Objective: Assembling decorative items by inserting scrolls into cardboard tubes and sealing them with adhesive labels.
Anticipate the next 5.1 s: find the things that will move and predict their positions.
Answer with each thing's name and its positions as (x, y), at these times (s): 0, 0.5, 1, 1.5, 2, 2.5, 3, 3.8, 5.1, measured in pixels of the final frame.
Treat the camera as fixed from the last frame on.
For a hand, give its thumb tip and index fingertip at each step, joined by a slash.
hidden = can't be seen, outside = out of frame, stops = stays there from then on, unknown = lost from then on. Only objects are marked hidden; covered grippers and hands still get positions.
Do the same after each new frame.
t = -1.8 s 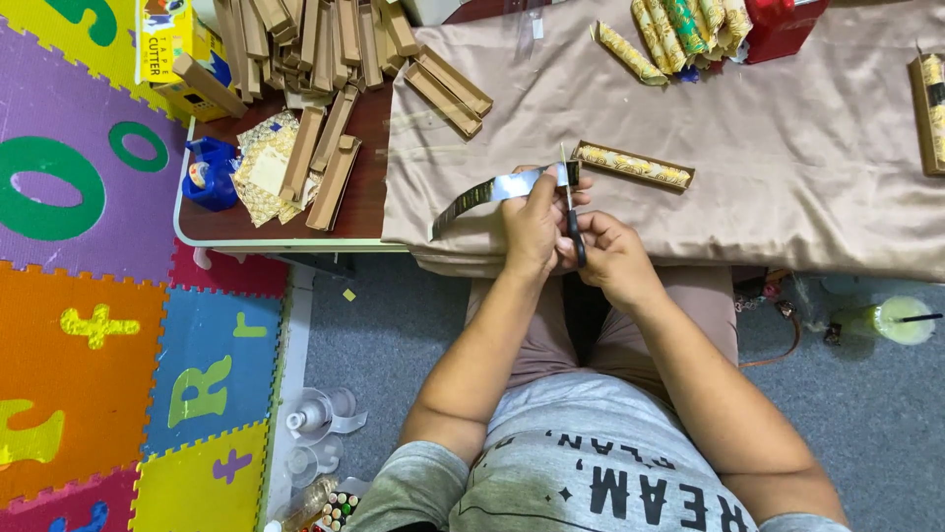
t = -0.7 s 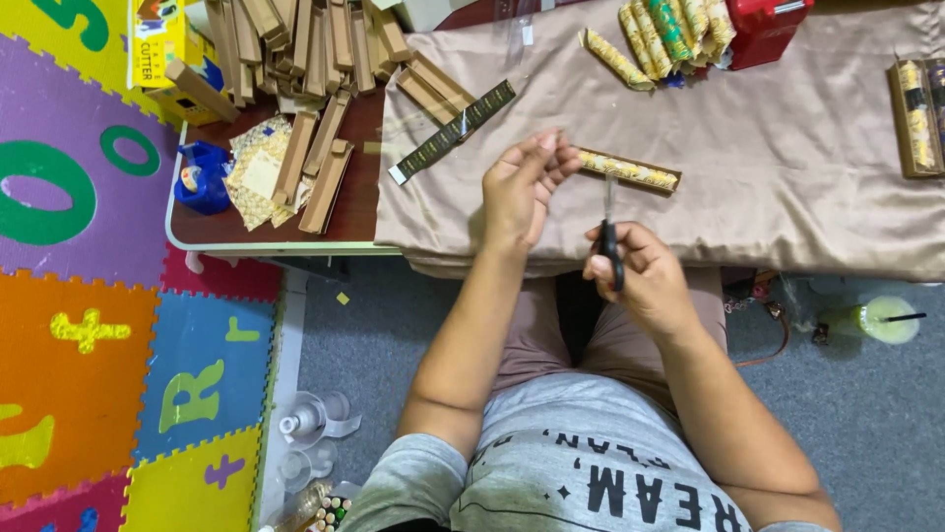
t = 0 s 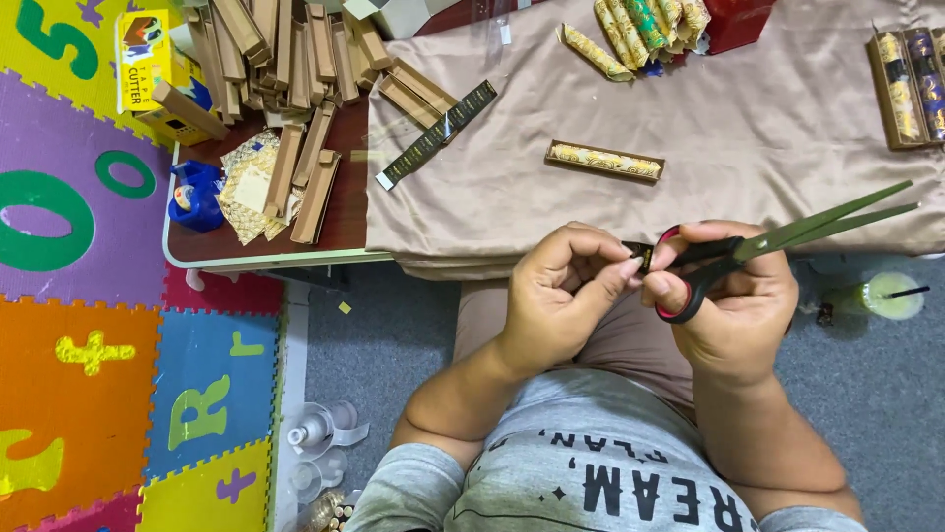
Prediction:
black and red handled scissors: (746, 250) (740, 232) (665, 261) (616, 283) (619, 286) (621, 290) (618, 290) (616, 286) (608, 277)
small black label: (638, 256) (641, 258) (610, 234) (598, 243) (598, 248) (599, 255) (599, 259) (595, 256) (589, 248)
left hand: (629, 269)/(622, 257) (630, 269)/(636, 244) (607, 242)/(605, 219) (595, 249)/(590, 226) (595, 254)/(590, 227) (596, 261)/(594, 231) (599, 267)/(594, 239) (593, 262)/(586, 231) (587, 252)/(580, 226)
right hand: (655, 282)/(691, 237) (653, 270)/(686, 231) (619, 322)/(633, 247) (597, 348)/(590, 285) (599, 351)/(591, 286) (598, 357)/(590, 291) (596, 357)/(589, 290) (593, 344)/(597, 301) (584, 328)/(584, 292)

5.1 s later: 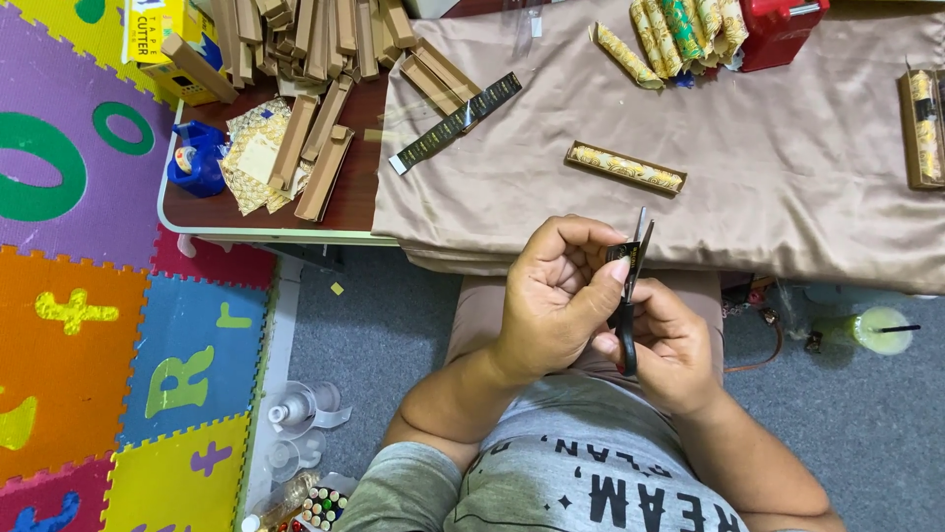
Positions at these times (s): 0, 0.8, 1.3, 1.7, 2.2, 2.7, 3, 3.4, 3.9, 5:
right hand: (599, 337)/(603, 300) (608, 344)/(612, 299) (612, 358)/(611, 308) (610, 354)/(614, 309) (608, 345)/(613, 306) (607, 344)/(611, 304) (604, 339)/(610, 301) (605, 363)/(607, 315) stops

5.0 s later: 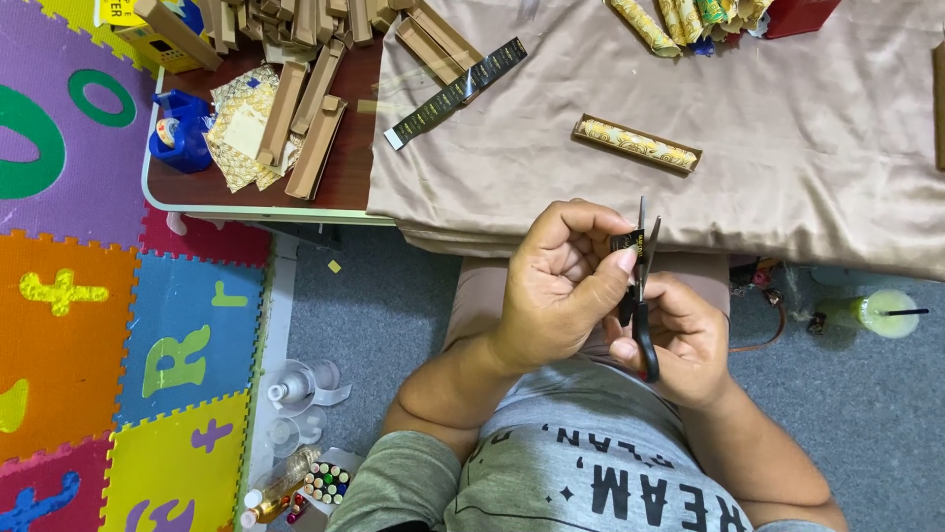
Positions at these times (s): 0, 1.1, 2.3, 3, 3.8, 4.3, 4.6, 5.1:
black and red handled scissors: (641, 285) (660, 261) (644, 277) (653, 271) (646, 280) stops
small black label: (626, 244) (604, 217) (623, 235) (631, 232) (634, 237) stops
left hand: (622, 252)/(620, 222) (606, 225)/(604, 197) (615, 235)/(606, 206) (618, 238)/(619, 213) (621, 239)/(623, 215) (631, 253)/(630, 223) stops
right hand: (609, 348)/(611, 298) (609, 310)/(621, 266) (611, 337)/(616, 274) (615, 331)/(631, 262) (614, 344)/(624, 271) (615, 343)/(628, 276) stops

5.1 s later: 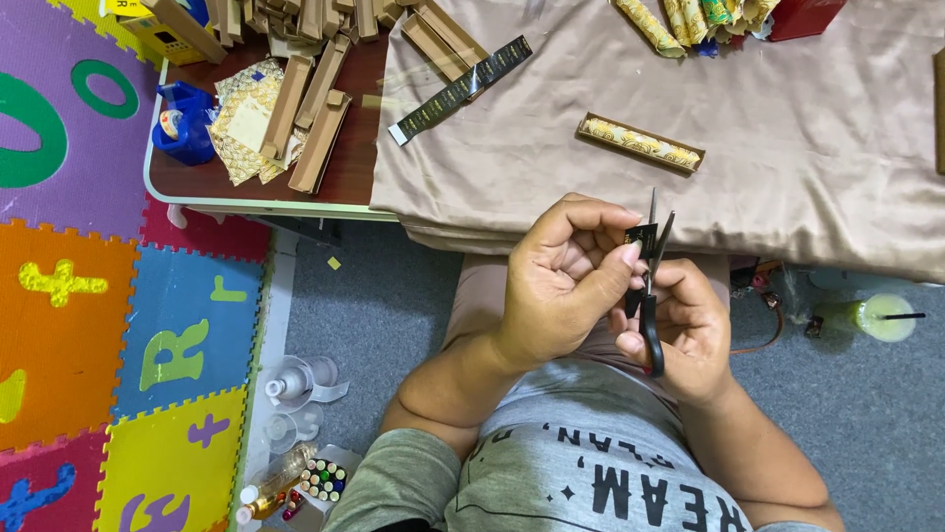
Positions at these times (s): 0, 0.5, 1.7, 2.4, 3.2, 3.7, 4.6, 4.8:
small black label: (641, 241) (638, 238) (631, 231) (614, 216) (637, 241) (643, 248) (635, 242) (634, 242)
left hand: (631, 249)/(631, 219) (630, 247)/(630, 217) (623, 239)/(622, 211) (605, 219)/(603, 193) (625, 242)/(621, 225) (632, 250)/(629, 230) (625, 244)/(622, 227) (624, 243)/(621, 226)
right hand: (621, 338)/(636, 279) (618, 333)/(637, 282) (623, 319)/(650, 276) (617, 316)/(637, 266) (617, 339)/(627, 270) (621, 340)/(630, 270) (615, 333)/(626, 275) (614, 333)/(627, 278)

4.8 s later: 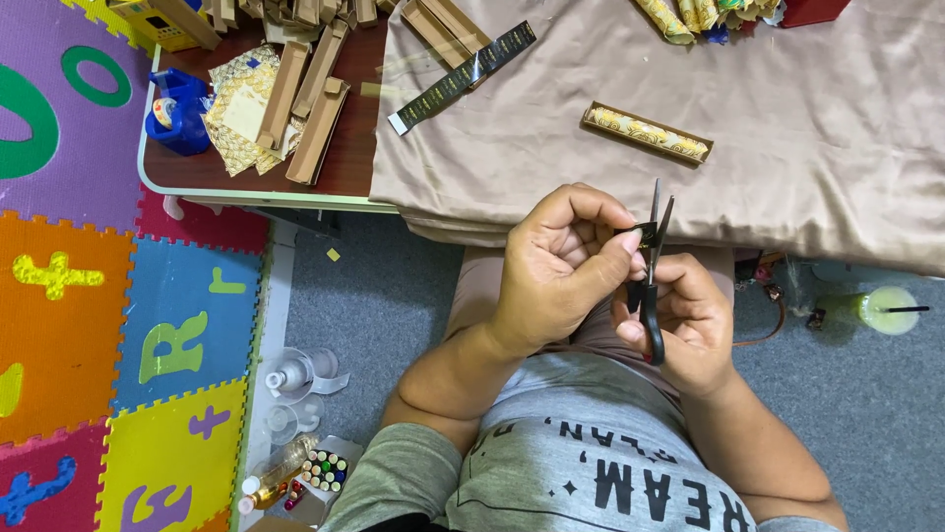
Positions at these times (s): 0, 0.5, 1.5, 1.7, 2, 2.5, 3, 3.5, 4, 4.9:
black and red handled scissors: (651, 269) (650, 267) (663, 259) (663, 254) (655, 254) (639, 255) (644, 262) stops
small black label: (642, 235) (643, 234) (628, 196) (609, 181) (606, 193) (623, 196) (642, 216) (652, 222) stops
left hand: (632, 236)/(629, 218) (634, 234)/(630, 217) (617, 200)/(607, 182) (603, 179)/(612, 151) (596, 177)/(588, 170) (611, 187)/(608, 166) (632, 208)/(623, 197) (640, 214)/(629, 205) stops
right hand: (619, 327)/(633, 271) (621, 325)/(638, 274) (627, 315)/(637, 262) (629, 306)/(639, 255) (620, 310)/(631, 260) (609, 310)/(621, 260) (613, 324)/(626, 261) (620, 325)/(633, 264) (617, 320)/(631, 265) (614, 312)/(632, 266)

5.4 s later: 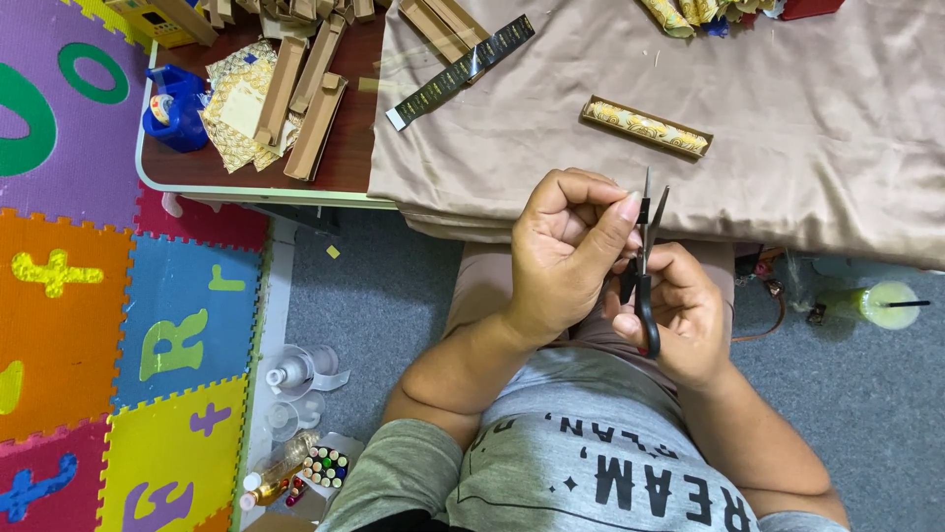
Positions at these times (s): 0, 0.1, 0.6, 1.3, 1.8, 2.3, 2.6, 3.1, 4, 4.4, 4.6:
black and red handled scissors: (644, 259) (644, 259) (647, 257) (646, 251) (644, 256) (783, 144) (785, 129) (767, 145) stops
small black label: (641, 210) (642, 210) (646, 214) (640, 210) (637, 203) (599, 149) (593, 135) (609, 149) (622, 175) stops
left hand: (629, 205)/(618, 199) (630, 205)/(619, 199) (633, 208)/(622, 202) (630, 204)/(619, 197) (624, 200)/(614, 192) (593, 148)/(582, 139) (582, 141)/(582, 124) (601, 153)/(591, 138) (611, 175)/(608, 154) (621, 188)/(623, 152) (625, 189)/(635, 161)
right hand: (610, 321)/(624, 261) (612, 323)/(623, 262) (616, 317)/(628, 263) (619, 300)/(639, 259) (617, 307)/(636, 256) (747, 184)/(792, 155) (774, 171)/(799, 157) (784, 155)/(804, 126) (615, 188)/(629, 166) (618, 187)/(629, 172) (620, 188)/(629, 175)

